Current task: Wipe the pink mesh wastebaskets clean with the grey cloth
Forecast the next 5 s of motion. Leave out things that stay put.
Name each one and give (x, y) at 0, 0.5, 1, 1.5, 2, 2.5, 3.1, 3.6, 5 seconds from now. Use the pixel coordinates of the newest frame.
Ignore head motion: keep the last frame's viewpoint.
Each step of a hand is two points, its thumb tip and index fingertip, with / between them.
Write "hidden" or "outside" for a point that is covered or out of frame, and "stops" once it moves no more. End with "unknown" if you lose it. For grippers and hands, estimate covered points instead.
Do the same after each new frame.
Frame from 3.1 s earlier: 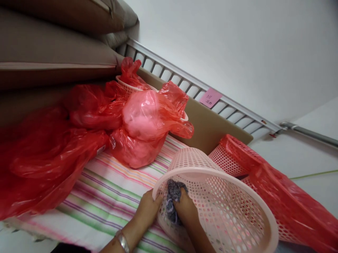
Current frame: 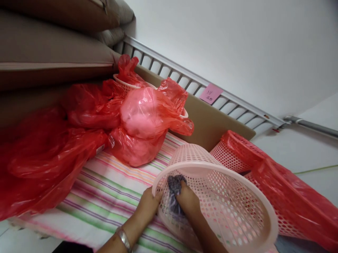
pink mesh wastebasket: (213, 197) (214, 193) (213, 197) (213, 195) (214, 194) (214, 198) (215, 194) (218, 199) (220, 198)
grey cloth: (175, 192) (178, 180) (175, 199) (175, 186) (177, 180) (175, 201) (178, 180) (180, 192) hidden
left hand: (163, 190)/(166, 192) (164, 191)/(166, 191) (163, 191)/(166, 191) (163, 190)/(165, 190) (162, 191)/(165, 191) (163, 191)/(166, 191) (162, 190)/(165, 191) (168, 206)/(173, 198) (171, 210)/(176, 208)
right hand: (180, 192)/(179, 185) (182, 173)/(183, 170) (180, 200)/(180, 190) (179, 185)/(179, 181) (181, 174)/(183, 171) (180, 203)/(180, 192) (181, 172)/(183, 169) (180, 178)/(181, 173) unknown

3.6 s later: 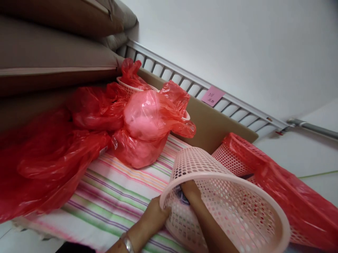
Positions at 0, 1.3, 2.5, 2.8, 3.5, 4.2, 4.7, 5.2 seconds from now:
pink mesh wastebasket: (221, 202) (223, 202) (218, 194) (217, 197) (216, 198) (218, 197) (217, 201) (218, 197)
grey cloth: (182, 195) hidden (179, 185) (176, 191) (176, 195) (178, 193) (176, 208) (179, 191)
left hand: (170, 209)/(175, 200) (173, 213)/(178, 211) (167, 196)/(171, 194) (166, 197)/(171, 193) (167, 196)/(171, 193) (167, 198)/(170, 195) stops

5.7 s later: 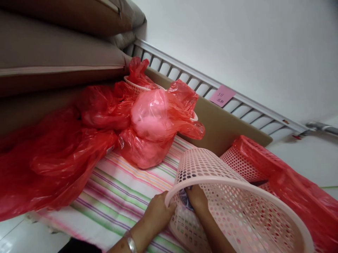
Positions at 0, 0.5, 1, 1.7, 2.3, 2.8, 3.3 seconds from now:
grey cloth: (185, 198) (184, 200) (188, 191) (185, 225) (187, 190) (183, 202) (182, 207)
left hand: (175, 202)/(177, 200) (174, 203)/(177, 199) (178, 212)/(180, 201) (176, 210)/(182, 206) (172, 197)/(174, 199) (172, 206)/(178, 207) (173, 202)/(177, 205)
right hand: (188, 186)/(189, 179) (187, 194)/(188, 184) (190, 177)/(188, 174) (187, 224)/(186, 212) (189, 175)/(186, 172) (187, 196)/(187, 187) (184, 205)/(184, 195)

